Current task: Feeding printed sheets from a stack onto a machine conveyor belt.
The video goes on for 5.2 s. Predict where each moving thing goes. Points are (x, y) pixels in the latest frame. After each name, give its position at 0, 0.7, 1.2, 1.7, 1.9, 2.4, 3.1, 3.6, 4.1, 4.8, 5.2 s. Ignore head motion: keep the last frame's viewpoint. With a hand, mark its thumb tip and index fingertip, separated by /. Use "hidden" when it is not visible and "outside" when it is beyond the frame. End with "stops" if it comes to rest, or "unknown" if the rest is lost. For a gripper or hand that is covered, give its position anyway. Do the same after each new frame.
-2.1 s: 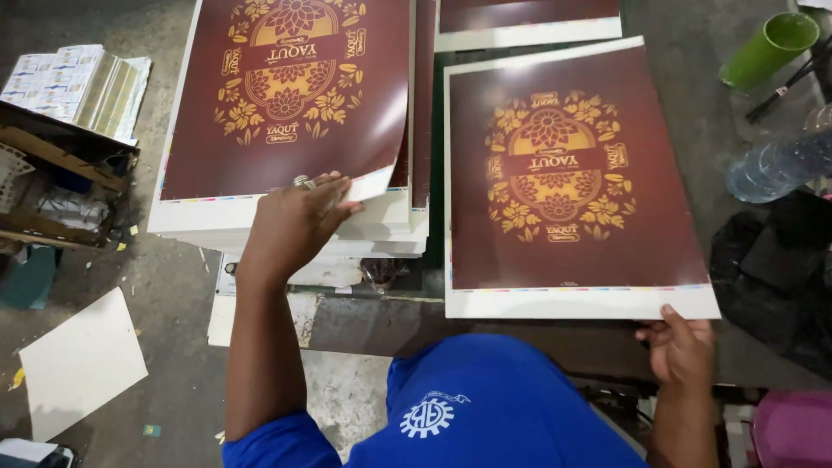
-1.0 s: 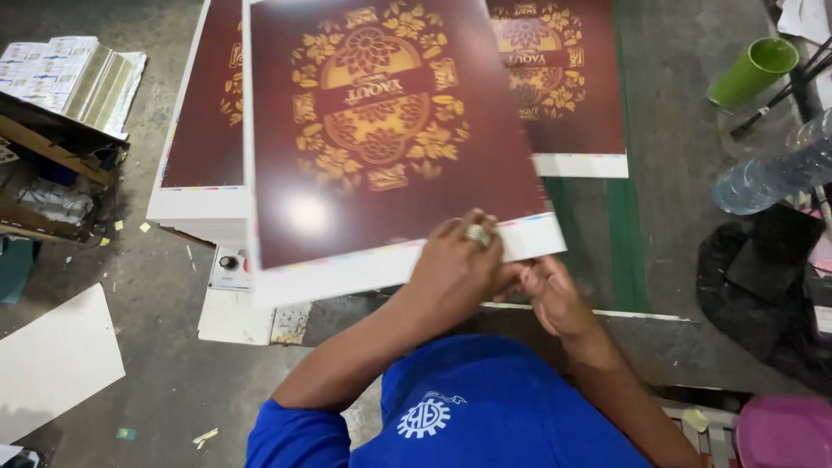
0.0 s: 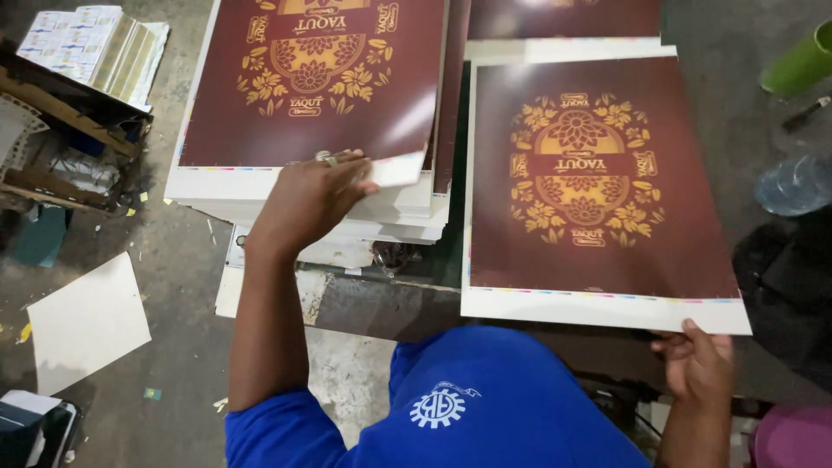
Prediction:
maroon and gold printed sheet: (573, 165) (553, 104) (572, 8) (572, 8) (572, 8) (572, 8) (572, 8) hidden hidden hidden hidden
maroon and gold printed sheet: (316, 27) (315, 30) (386, 68) (519, 95) (574, 121) (591, 173) (581, 40) stops
maroon and gold printed sheet: hidden hidden (312, 25) (312, 25) (312, 25) (328, 28) (309, 27) (402, 86) (533, 112) (574, 172) (549, 135)
maroon and gold printed sheet: hidden hidden hidden hidden hidden hidden hidden (233, 62) (233, 62) (318, 24) (313, 30)
left hand: (378, 195)/(364, 163) (347, 164)/(348, 151) (500, 260)/(497, 233) (426, 215)/(416, 185) (405, 216)/(375, 153) (391, 199)/(381, 165) (366, 168)/(358, 150) (539, 289)/(521, 252) (394, 201)/(370, 153) (354, 160)/(348, 146) (368, 168)/(358, 156)
right hand: (687, 321)/(688, 308) (632, 231)/(627, 228) (549, 261)/(540, 233) (639, 275)/(641, 257) (679, 301)/(684, 292) (678, 330)/(687, 317) (634, 249)/(632, 241) (551, 273)/(540, 243) (670, 294)/(670, 287) (668, 326)/(667, 320) (624, 265)/(620, 256)

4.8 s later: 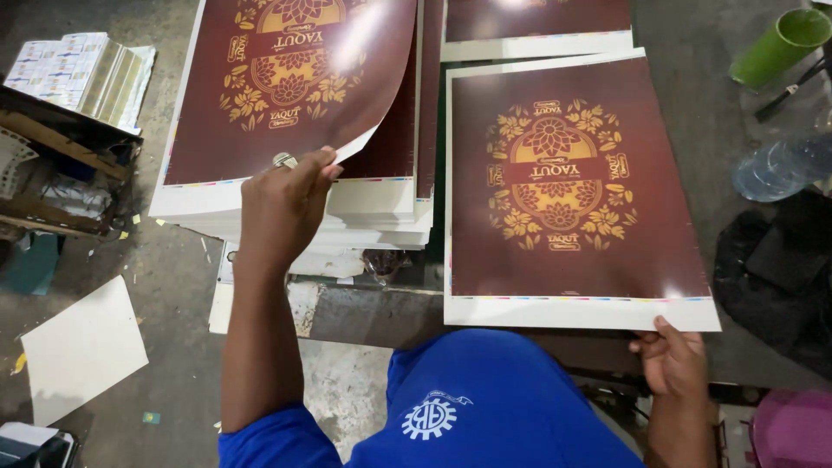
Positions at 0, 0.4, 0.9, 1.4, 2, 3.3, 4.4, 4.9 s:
maroon and gold printed sheet: (556, 172) (529, 137) (606, 6) (606, 6) (606, 6) (606, 6) hidden hidden
maroon and gold printed sheet: (296, 42) (290, 47) (337, 96) (437, 105) (567, 154) (579, 61) (579, 61) hidden
maroon and gold printed sheet: hidden hidden (192, 98) (192, 98) (330, 51) (364, 72) (379, 65) (589, 57)
left hand: (340, 170)/(333, 158) (353, 177)/(342, 166) (478, 266)/(454, 235) (419, 233)/(402, 208) (355, 214)/(350, 175) (365, 206)/(368, 194) (397, 210)/(396, 194) (501, 253)/(494, 210)
right hand: (661, 319)/(660, 313) (614, 261)/(609, 252) (558, 271)/(549, 249) (597, 266)/(593, 254) (665, 316)/(665, 310) (808, 236)/outside unknown

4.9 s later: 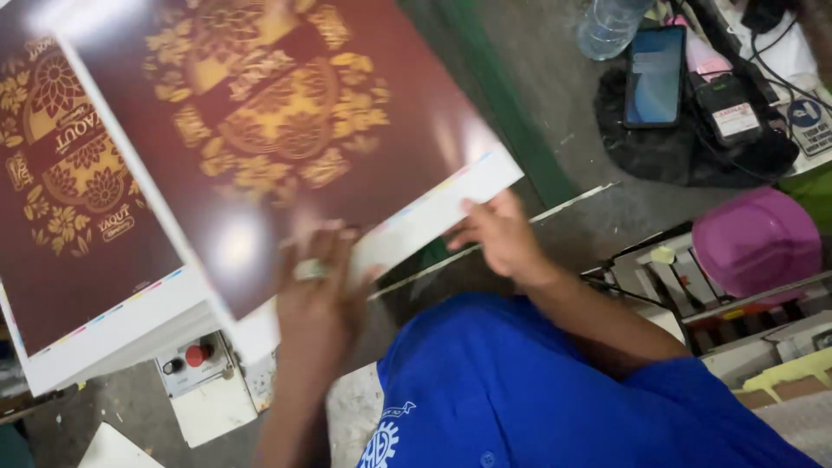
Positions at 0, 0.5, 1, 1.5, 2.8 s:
maroon and gold printed sheet: (264, 78) (393, 112) (322, 76) outside hidden
maroon and gold printed sheet: (71, 140) (59, 143) (29, 159) outside (389, 130)
left hand: (375, 268)/(343, 233) (265, 280)/(208, 250) (226, 277)/(213, 260) (201, 289)/(179, 271) (171, 379)/(161, 389)
right hand: (464, 205)/(456, 192) (548, 211)/(542, 205) (495, 138)/(492, 127) (446, 116)/(443, 114) (537, 207)/(537, 191)

